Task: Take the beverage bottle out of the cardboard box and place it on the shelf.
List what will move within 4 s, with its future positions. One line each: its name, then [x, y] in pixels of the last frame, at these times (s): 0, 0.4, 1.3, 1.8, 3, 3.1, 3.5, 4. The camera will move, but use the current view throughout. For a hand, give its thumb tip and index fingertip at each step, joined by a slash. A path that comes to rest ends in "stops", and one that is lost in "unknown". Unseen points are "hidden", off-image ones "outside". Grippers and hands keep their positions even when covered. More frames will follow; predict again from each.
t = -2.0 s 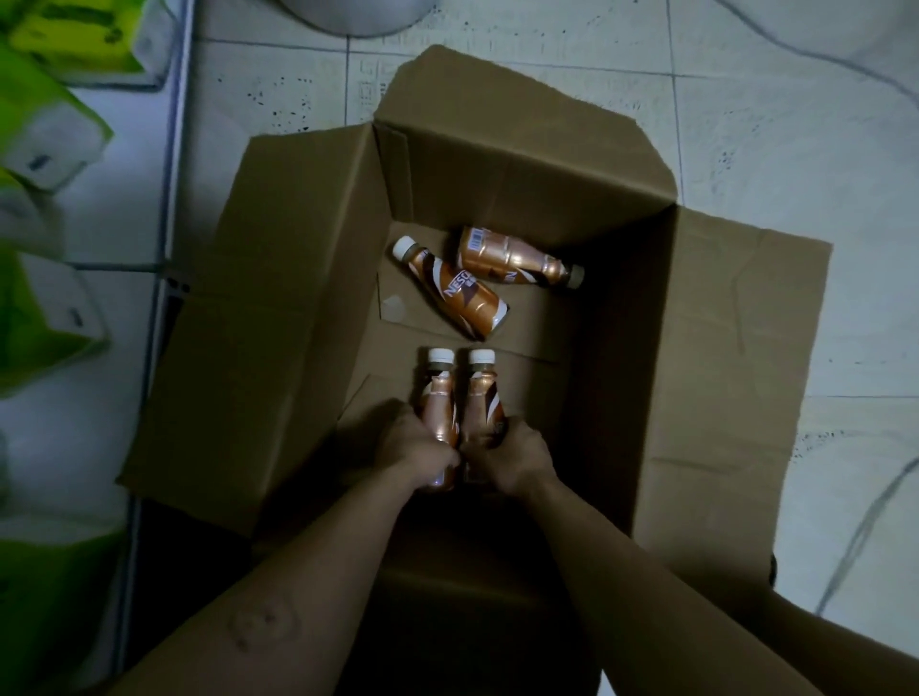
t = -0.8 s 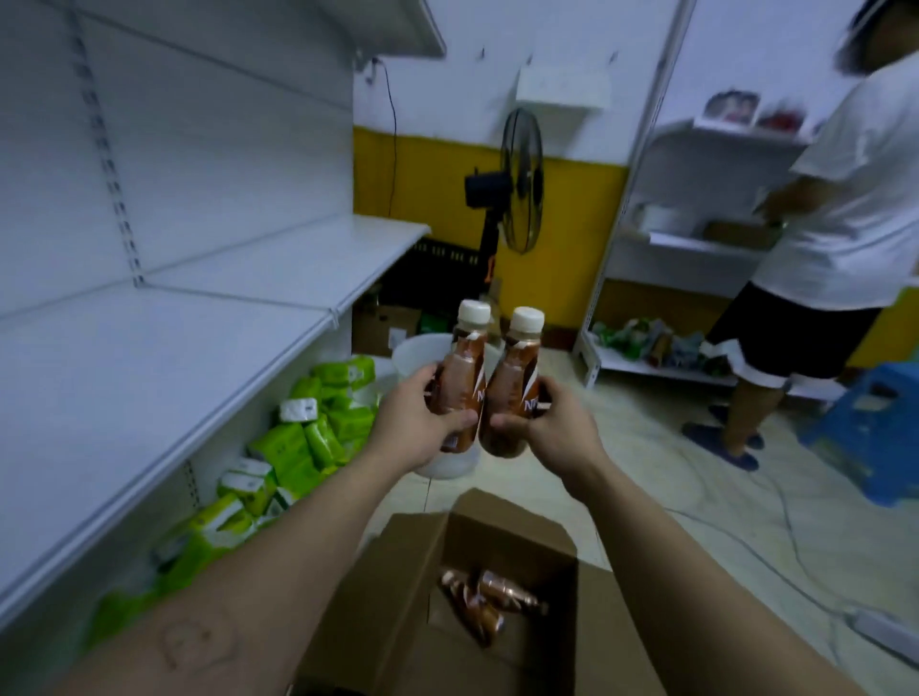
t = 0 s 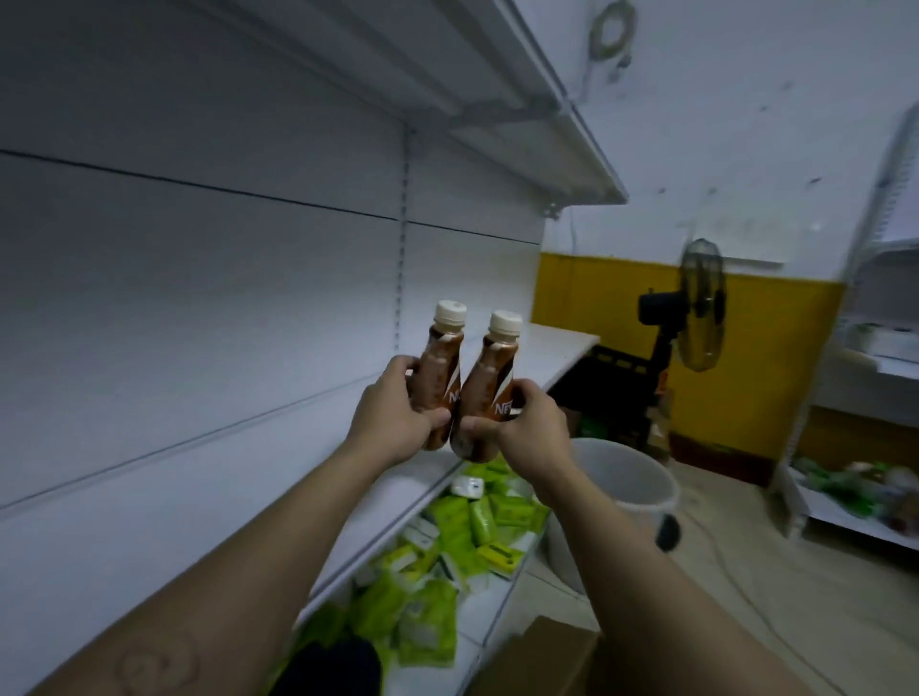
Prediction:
brown Nescafe coffee bottle: [438, 376] [202, 403] outside outside outside hidden hidden hidden
brown Nescafe coffee bottle: [488, 386] [277, 385] outside outside [68, 524] [68, 524] hidden hidden
left hand: [448, 411]/[424, 360] [226, 444]/[188, 391] [34, 476]/outside [14, 477]/outside [492, 499]/[467, 442] [535, 511]/[510, 456] [662, 618]/[639, 549] outside/[642, 656]
right hand: [458, 422]/[492, 396] [243, 444]/[278, 411] [48, 479]/[112, 432] [101, 481]/[96, 425] [474, 496]/[508, 435] [517, 511]/[554, 452] [670, 615]/[706, 551] outside/[719, 658]

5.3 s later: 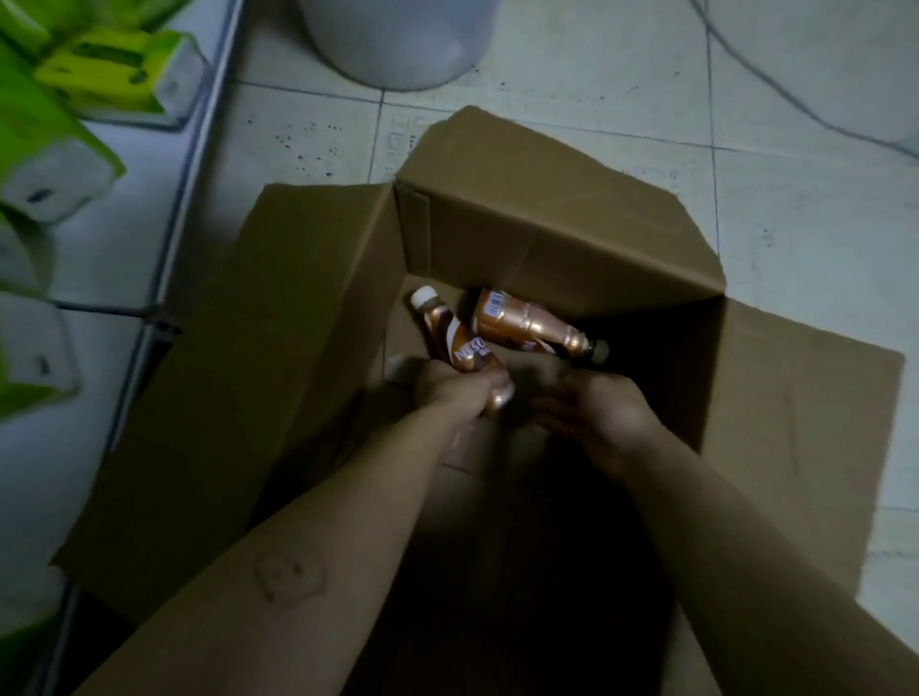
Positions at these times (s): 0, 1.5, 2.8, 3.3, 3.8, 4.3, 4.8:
brown Nescafe coffee bottle: [459, 344] [461, 368] hidden hidden hidden hidden hidden
brown Nescafe coffee bottle: [534, 327] [524, 393] hidden hidden hidden hidden hidden
left hand: [509, 372]/[465, 366] [488, 430]/[454, 375] unknown
right hand: [556, 385]/[538, 381] [487, 423]/[530, 386] unknown

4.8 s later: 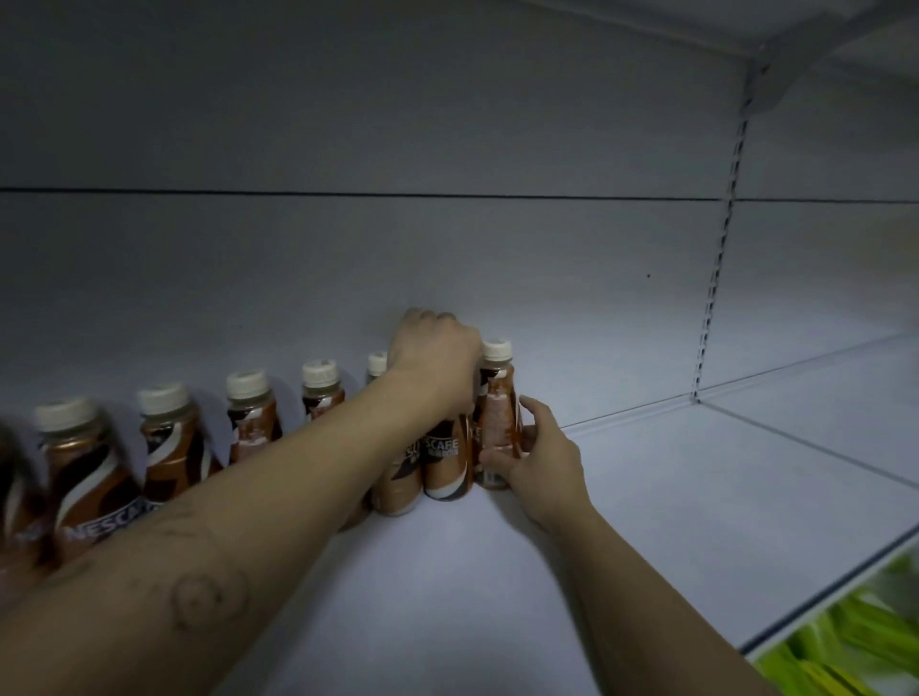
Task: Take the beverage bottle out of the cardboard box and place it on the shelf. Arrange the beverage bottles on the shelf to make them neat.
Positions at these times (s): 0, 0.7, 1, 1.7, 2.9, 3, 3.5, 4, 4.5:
brown Nescafe coffee bottle: [447, 433] [445, 433] [447, 432] [406, 426] stops
left hand: [469, 384]/[454, 358] [469, 409]/[464, 354] [489, 396]/[481, 337] [90, 482]/[51, 379] outside outside outside outside outside
right hand: [483, 455]/[510, 399] [466, 478]/[552, 396] [489, 442]/[567, 356] [253, 481]/[289, 339] outside outside outside outside outside

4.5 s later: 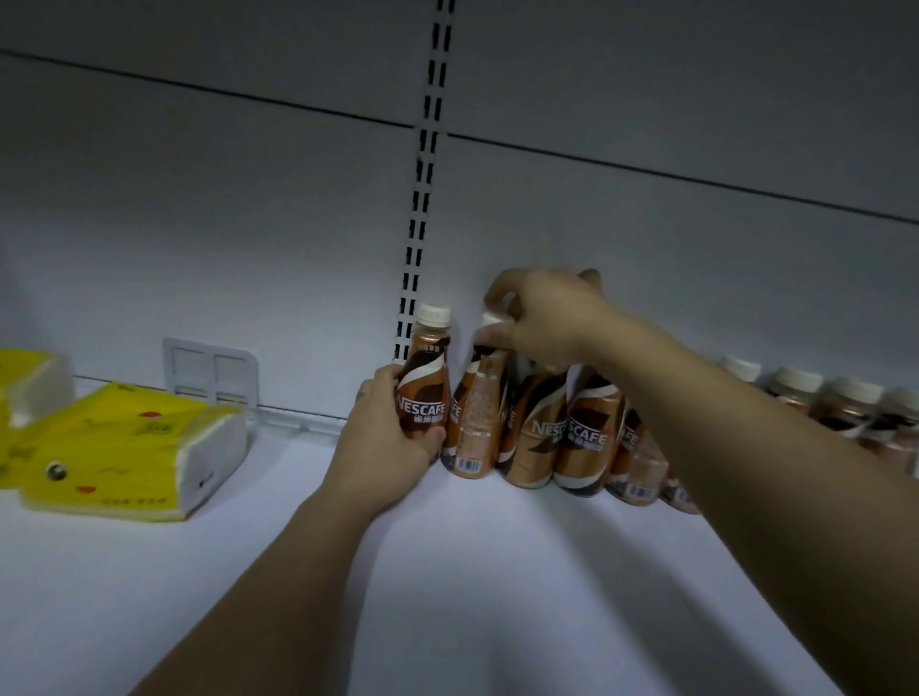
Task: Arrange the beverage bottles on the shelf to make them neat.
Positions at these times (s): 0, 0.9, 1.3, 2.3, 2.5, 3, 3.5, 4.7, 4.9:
brown Nescafe coffee bottle: [480, 399] [483, 401] [481, 399] [505, 404] stops
left hand: [443, 429]/[413, 364] [446, 430]/[415, 366] [446, 422]/[415, 364] [527, 338]/[514, 304] [585, 329]/[568, 287] [579, 345]/[560, 313] [570, 341]/[566, 310] [571, 352]/[563, 308] [588, 356]/[570, 295]
right hand: [468, 321]/[490, 305] [487, 327]/[470, 311] [471, 329]/[484, 308] [623, 328]/[622, 297] [610, 353]/[617, 325] [605, 338]/[616, 321] [624, 347]/[619, 334] [613, 347]/[621, 319] [629, 339]/[641, 296]

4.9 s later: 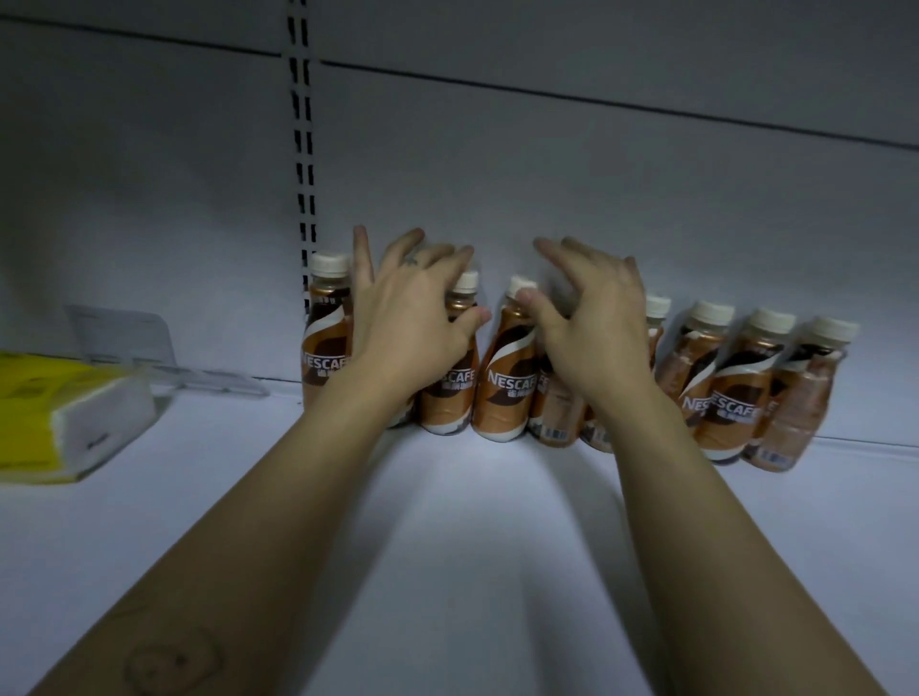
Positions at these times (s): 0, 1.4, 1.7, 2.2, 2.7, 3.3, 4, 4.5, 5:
brown Nescafe coffee bottle: [689, 373] [689, 373] [689, 373] [689, 373] [689, 373] [689, 373] [689, 373] [689, 373] [716, 394]
brown Nescafe coffee bottle: [561, 385] [571, 369] stops
left hand: [489, 298]/[471, 236] [626, 292]/[600, 270] [642, 303]/[582, 274] [613, 302]/[614, 269] [573, 291]/[590, 222] [542, 306]/[546, 250] [570, 320]/[551, 240] [726, 319]/[750, 267] [736, 323]/[727, 291]
right hand: [525, 278]/[541, 232] [645, 293]/[655, 266] [645, 298]/[648, 273] [636, 297]/[653, 284] [639, 308]/[662, 264] [577, 335]/[632, 260] [589, 322]/[645, 232] [769, 301]/[778, 280] [742, 324]/[767, 299]

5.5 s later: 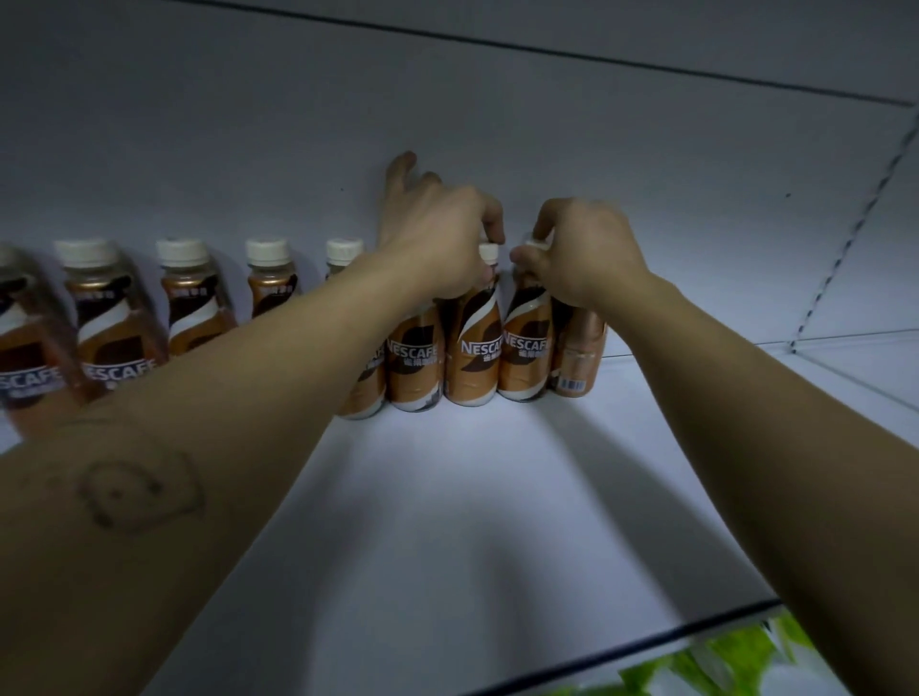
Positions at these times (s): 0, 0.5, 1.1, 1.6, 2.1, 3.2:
left hand: [497, 259]/[497, 233] [490, 255]/[495, 225] [503, 284]/[495, 233] [554, 293]/[551, 186] [548, 272]/[552, 236] [527, 281]/[546, 234]
right hand: [512, 243]/[537, 234] [527, 244]/[524, 231] [532, 250]/[539, 228] [628, 226]/[646, 192] [572, 249]/[607, 238] [575, 242]/[589, 235]

